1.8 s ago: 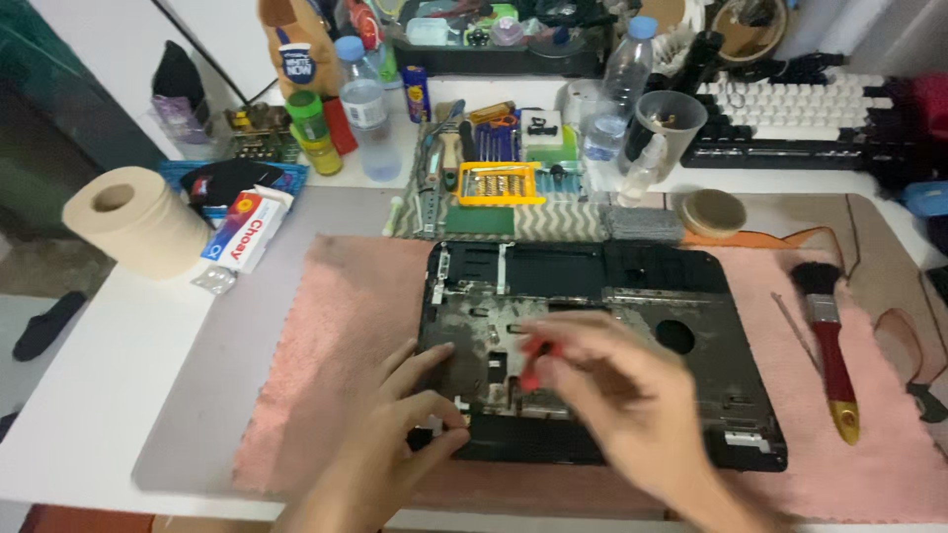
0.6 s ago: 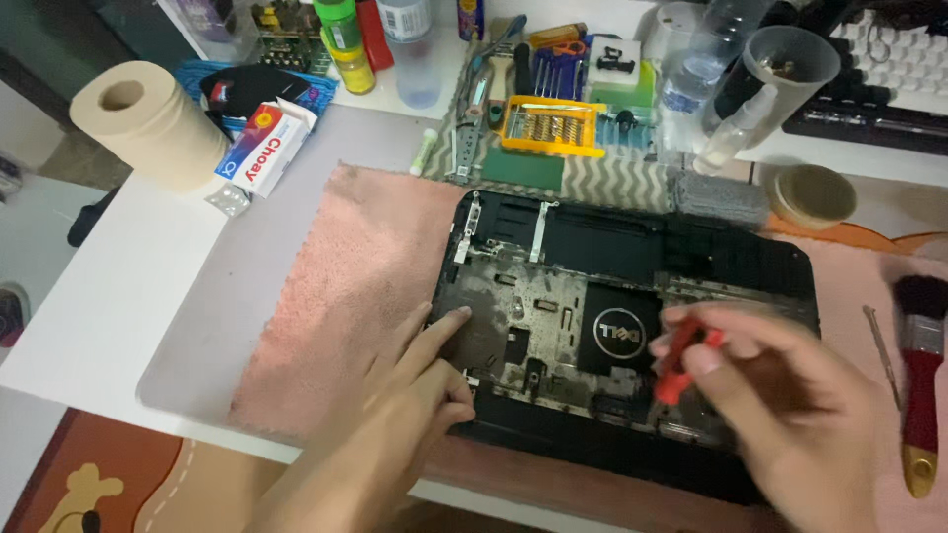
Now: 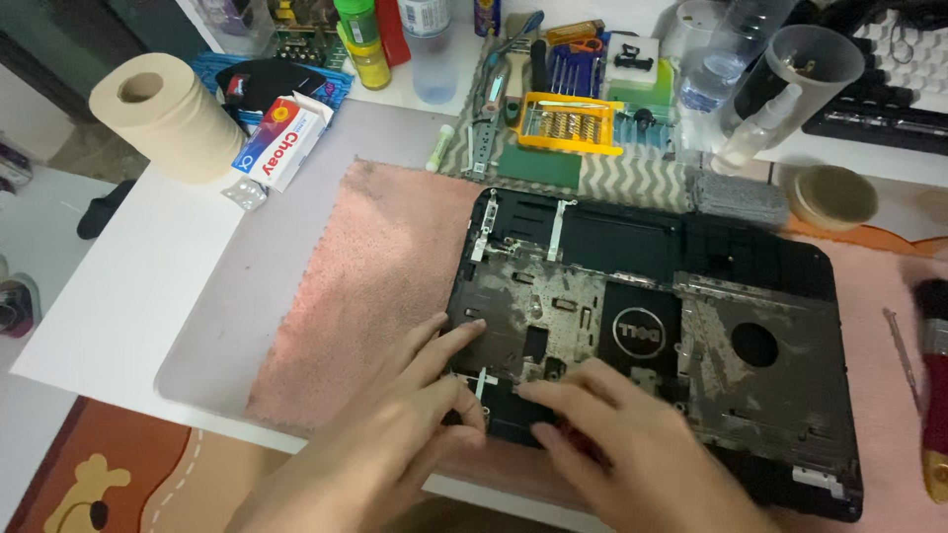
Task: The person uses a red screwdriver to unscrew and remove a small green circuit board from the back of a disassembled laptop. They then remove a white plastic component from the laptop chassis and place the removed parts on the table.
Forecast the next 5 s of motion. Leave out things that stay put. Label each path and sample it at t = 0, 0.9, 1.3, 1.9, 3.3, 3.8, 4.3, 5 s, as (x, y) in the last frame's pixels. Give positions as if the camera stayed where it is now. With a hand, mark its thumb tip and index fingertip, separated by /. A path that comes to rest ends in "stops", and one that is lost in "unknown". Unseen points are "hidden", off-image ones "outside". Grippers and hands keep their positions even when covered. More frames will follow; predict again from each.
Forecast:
red screwdriver: (570, 434) (547, 445) (544, 447) (530, 466) (603, 399) (607, 354) (602, 348) (716, 314)
small white ribbon cable: (483, 385) (498, 385) (498, 395) hidden hidden (516, 359) (516, 368) (605, 286)
left hand: (474, 422)/(471, 436) (518, 396)/(514, 398) (517, 406)/(500, 407) (494, 423)/(477, 418) (511, 367)/(494, 328) (490, 392)/(494, 374) (486, 401)/(485, 404) (611, 324)/(565, 222)
right hand: (542, 428)/(519, 390) (516, 409)/(516, 370) (518, 417)/(516, 368) (490, 449)/(487, 383) (534, 388)/(506, 374) (550, 347)/(532, 338) (536, 351)/(524, 358) (643, 297)/(621, 283)

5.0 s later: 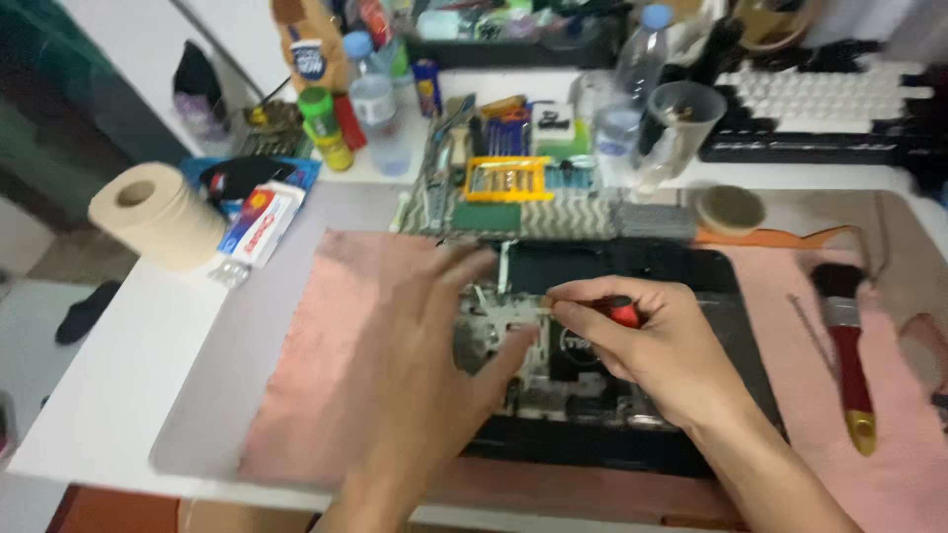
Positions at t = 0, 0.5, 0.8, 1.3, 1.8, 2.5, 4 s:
red screwdriver: (621, 312) (696, 269) (682, 246) (661, 248) (643, 292) hidden (435, 155)
small white ribbon cable: (539, 306) (605, 244) (602, 224) (607, 232) (594, 249) hidden (416, 203)
left hand: (527, 328)/(480, 254) (629, 263)/(633, 263) (623, 232)/(629, 237) (598, 246)/(605, 228) (577, 245)/(592, 221) (485, 225)/(482, 250) (355, 198)/(360, 186)
right hand: (562, 307)/(547, 300) (636, 258)/(632, 246) (626, 233)/(616, 241) (607, 234)/(599, 244) (593, 237)/(591, 242) (550, 135)/(557, 147) (411, 183)/(414, 185)

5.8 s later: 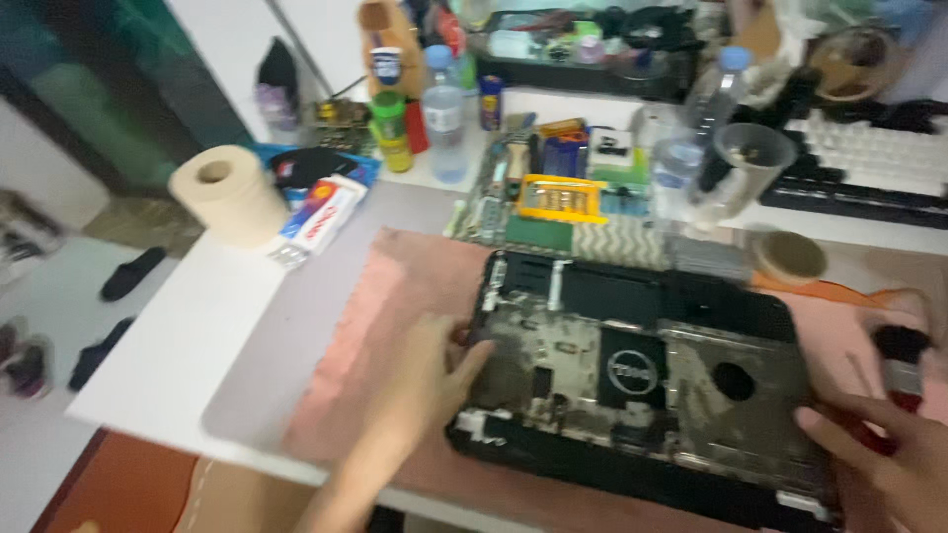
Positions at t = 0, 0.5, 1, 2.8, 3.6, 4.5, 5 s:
red screwdriver: (868, 435) (760, 379) (638, 316) (367, 172) (368, 193) (400, 174) (383, 160)
black laptop chassis frame: (637, 385) (626, 372) (406, 364) (157, 406) stops
toilet paper roll: (228, 195) (228, 195) (228, 195) (228, 195) (216, 175) (240, 134) (238, 136)
silver pill blister pack: (287, 255) (287, 255) hidden (336, 169) (335, 197) (366, 180) (350, 159)
left hand: (488, 344)/(478, 340) (483, 316)/(472, 312) (148, 367)/(200, 361) unknown

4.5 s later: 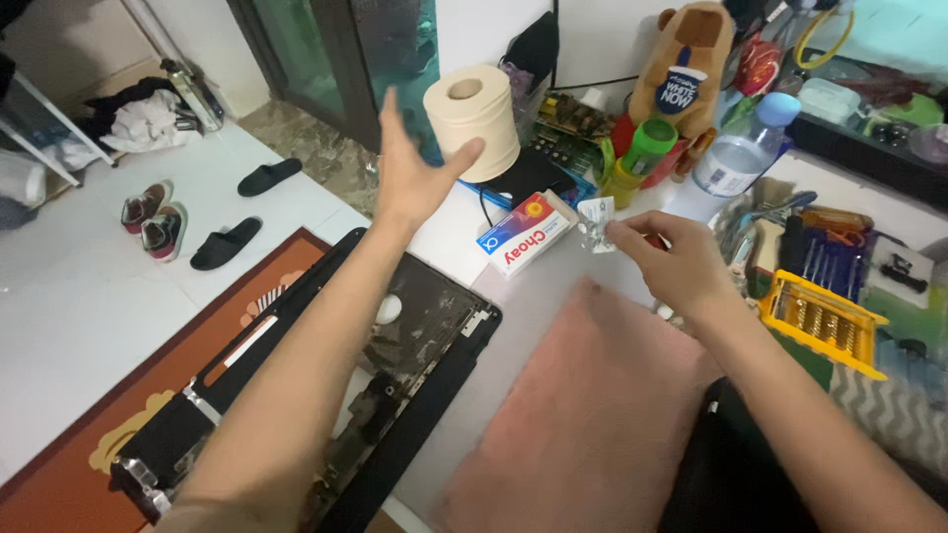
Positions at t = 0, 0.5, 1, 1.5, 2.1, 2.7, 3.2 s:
red screwdriver: (655, 241) (617, 203) (612, 208) (687, 265) (653, 318) hidden hidden
black laptop chassis frame: (333, 400) (333, 400) (333, 400) (333, 400) (333, 400) (333, 414) (381, 369)
Choay medicine box: (526, 232) (536, 231) (530, 225) (569, 150) (552, 178) stops
silver pill blister pack: (595, 224) (572, 182) hidden hidden hidden hidden hidden
left hand: (481, 143)/(392, 91) (539, 273)/(504, 178) (538, 268)/(492, 185) (570, 190)/(535, 136) (493, 236)/(467, 210) (78, 466)/(156, 411) (173, 405)/(199, 388)
right hand: (611, 227)/(612, 242) (584, 192)/(589, 195) (572, 201)/(585, 196) (640, 250)/(646, 241) (608, 314)/(599, 299) (474, 308)/(490, 311) (527, 278)/(550, 278)

